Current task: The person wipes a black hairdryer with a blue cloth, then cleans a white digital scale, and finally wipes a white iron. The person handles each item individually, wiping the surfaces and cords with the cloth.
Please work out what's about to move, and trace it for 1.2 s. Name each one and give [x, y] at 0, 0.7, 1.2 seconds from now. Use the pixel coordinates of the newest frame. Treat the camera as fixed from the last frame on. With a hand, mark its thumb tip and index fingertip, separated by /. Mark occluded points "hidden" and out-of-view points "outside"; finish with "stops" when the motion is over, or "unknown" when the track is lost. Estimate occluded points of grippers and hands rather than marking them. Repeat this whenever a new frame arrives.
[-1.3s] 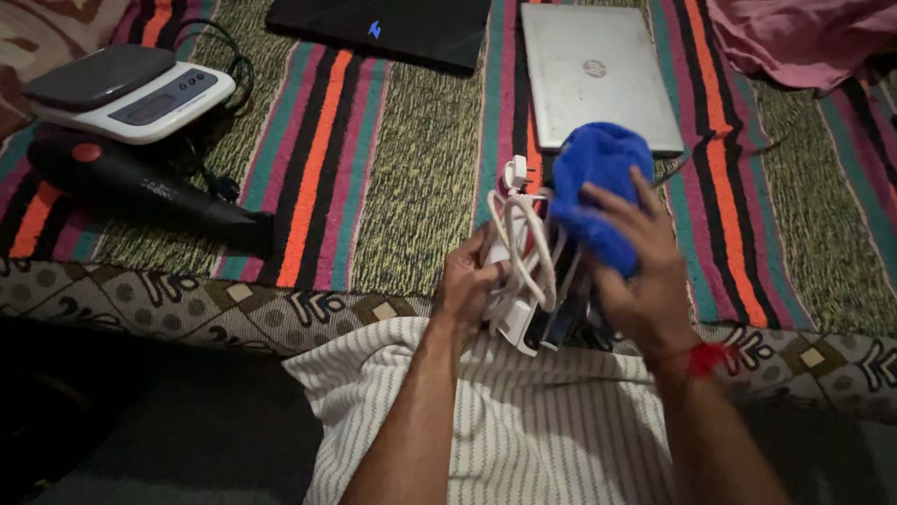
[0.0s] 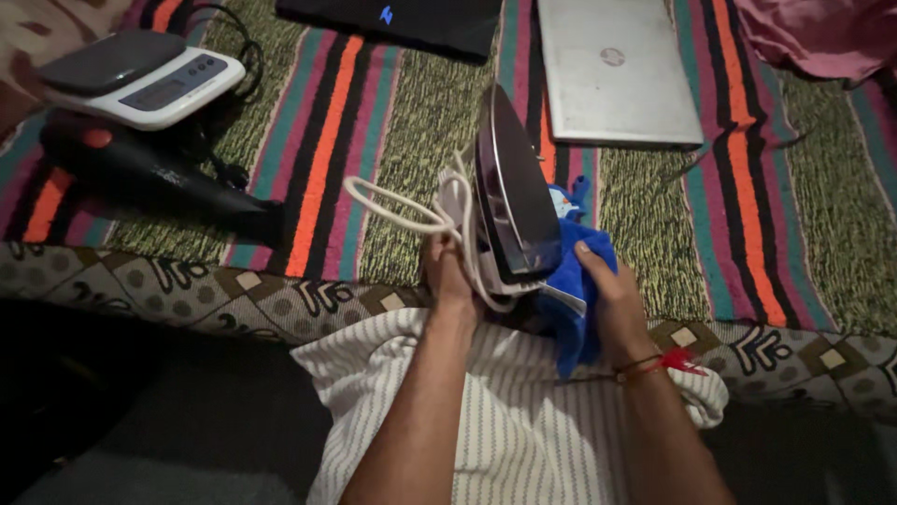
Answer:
white clothes iron with cord: [498, 203] [481, 182] [484, 184]
blue cloth: [575, 281] [570, 293] [620, 234]
left hand: [457, 232]/[457, 210] [451, 211]/[421, 176] [469, 233]/[460, 176]
right hand: [581, 246]/[558, 253] [582, 254]/[572, 283] [663, 212]/[642, 206]

